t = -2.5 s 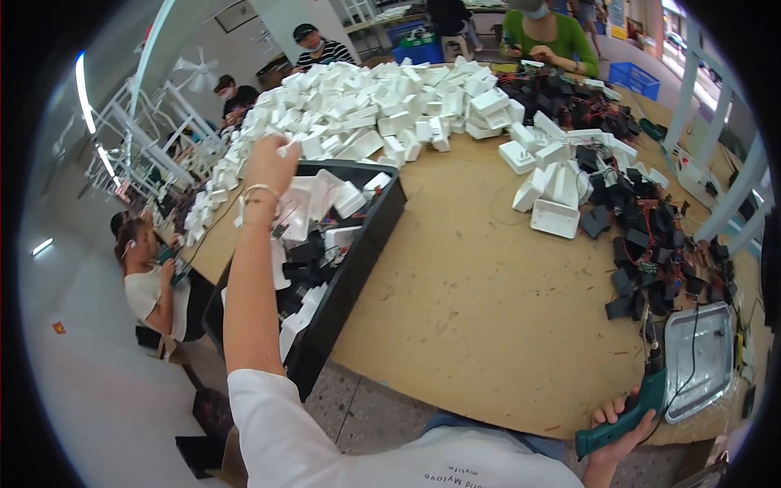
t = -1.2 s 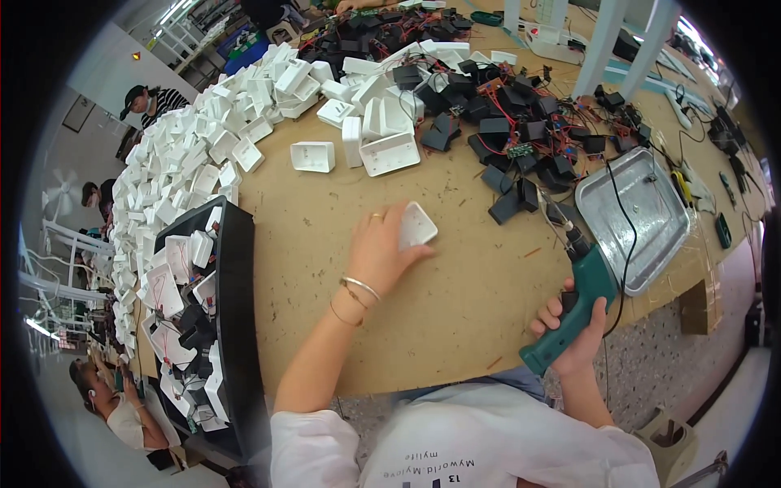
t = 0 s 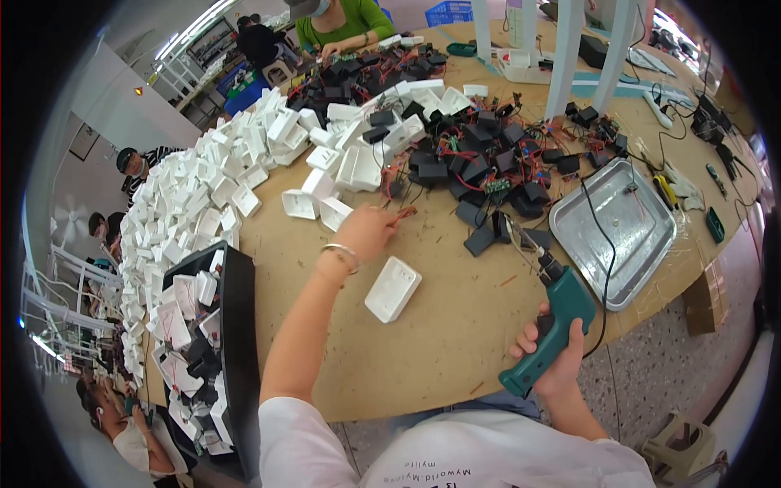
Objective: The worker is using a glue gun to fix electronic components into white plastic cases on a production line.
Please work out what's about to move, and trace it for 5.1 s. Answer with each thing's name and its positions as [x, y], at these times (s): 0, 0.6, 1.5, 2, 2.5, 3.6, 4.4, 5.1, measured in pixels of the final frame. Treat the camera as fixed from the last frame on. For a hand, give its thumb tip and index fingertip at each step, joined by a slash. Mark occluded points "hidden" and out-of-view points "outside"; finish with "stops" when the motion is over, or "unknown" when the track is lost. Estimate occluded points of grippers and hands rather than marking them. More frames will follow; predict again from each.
green soldering gun: [566, 305] [567, 303] [568, 300] [568, 306] [567, 348] [565, 349] [535, 353] [542, 346]
white plastic case: [393, 289] [393, 289] [393, 289] [425, 297] [431, 309] [426, 315] stops
black component with wires and circuit board: hidden hidden [350, 368] [360, 362] [362, 363] [359, 361] [384, 368] [389, 365]
black component with wires and circuit board: hidden [297, 318] [328, 285] stops
left hand: [390, 228]/[392, 223] [259, 261]/[268, 261] [359, 299]/[365, 298] [423, 317]/[417, 315] [429, 326]/[426, 321] [428, 334]/[422, 333] [447, 388]/[447, 381] [381, 333]/[374, 330]
right hand: [581, 316]/[544, 309] [583, 314]/[546, 304] [584, 314]/[548, 301] [586, 323]/[547, 309] [575, 381]/[534, 354] [556, 388]/[534, 354] [481, 377]/[483, 379] [495, 372]/[498, 369]

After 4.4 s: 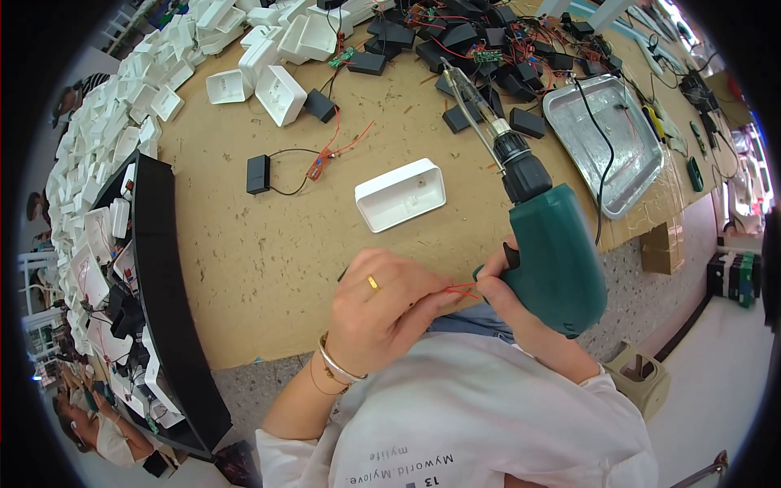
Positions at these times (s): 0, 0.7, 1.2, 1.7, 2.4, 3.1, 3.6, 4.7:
green soldering gun: [554, 250] [552, 244] [570, 252] [565, 272] [528, 276] stops
black component with wires and circuit board: [345, 273] [353, 269] [282, 248] [304, 255] [303, 254] [303, 253] hidden hidden
left hand: [436, 297]/[440, 286] [337, 222]/[329, 219] [389, 238]/[379, 237] [407, 217]/[399, 216] [398, 207]/[400, 204] [402, 210]/[404, 208] unknown
right hand: [482, 280]/[484, 283] [492, 274]/[496, 270] [505, 281]/[525, 236] [554, 314]/[523, 281] [506, 309]/[497, 280] [499, 309]/[505, 293] [496, 307]/[505, 278] [499, 308]/[506, 293]

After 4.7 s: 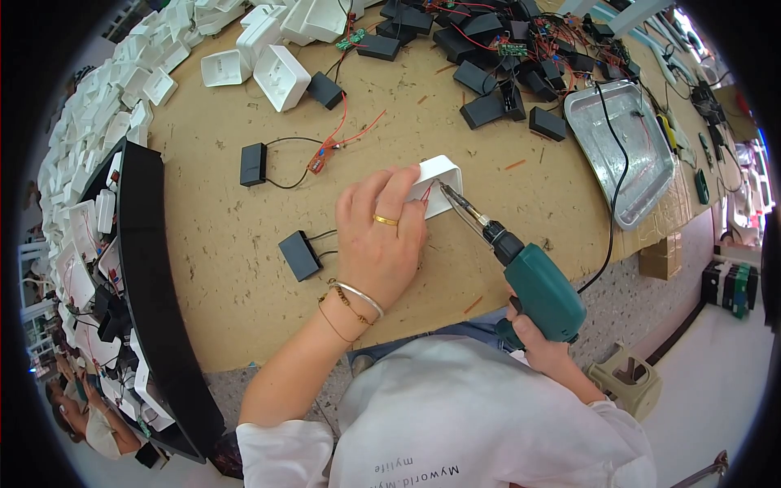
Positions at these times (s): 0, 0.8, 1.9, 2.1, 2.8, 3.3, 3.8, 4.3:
green soldering gun: [539, 285] [539, 287] [539, 285] [538, 283] [535, 277] [534, 279] [548, 291] [590, 239]
right hand: [509, 317]/[516, 302] [516, 321]/[510, 287] [515, 319]/[509, 285] [513, 318]/[508, 283] [503, 313]/[510, 301] [507, 316]/[505, 287] [526, 327]/[510, 288] [607, 269]/[557, 247]

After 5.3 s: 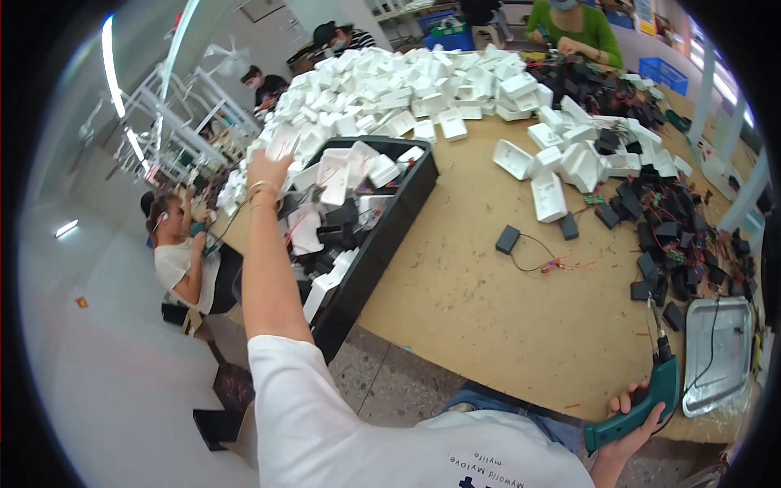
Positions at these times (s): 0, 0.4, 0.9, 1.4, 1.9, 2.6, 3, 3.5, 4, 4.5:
green soldering gun: [659, 388] [660, 388] [659, 390] [660, 386] [660, 387] [660, 387] [659, 407] [648, 423] stops
white plastic case: [512, 159] [512, 159] [481, 167] [545, 317] [577, 330] [577, 304] [589, 323] [603, 318] [590, 316] [577, 297]
black component with wires and circuit board: [511, 242] [511, 242] [511, 242] [511, 242] [511, 242] [513, 256] [529, 279] [536, 289] [534, 278] [515, 326]
left hand: [287, 156]/[260, 153] [477, 131]/[469, 112] [487, 175]/[483, 161] [538, 316]/[542, 277] [565, 331]/[566, 305] [560, 282]/[559, 276] [577, 339]/[570, 336] [589, 338]/[588, 335] [567, 331]/[564, 326] [572, 324]/[564, 322]
right hand: [661, 399]/[645, 380] [662, 404]/[644, 384] [660, 405]/[640, 385] [661, 403]/[641, 382] [661, 404]/[641, 382] [661, 403]/[640, 383] [653, 429]/[635, 398] [638, 447]/[623, 415] stops

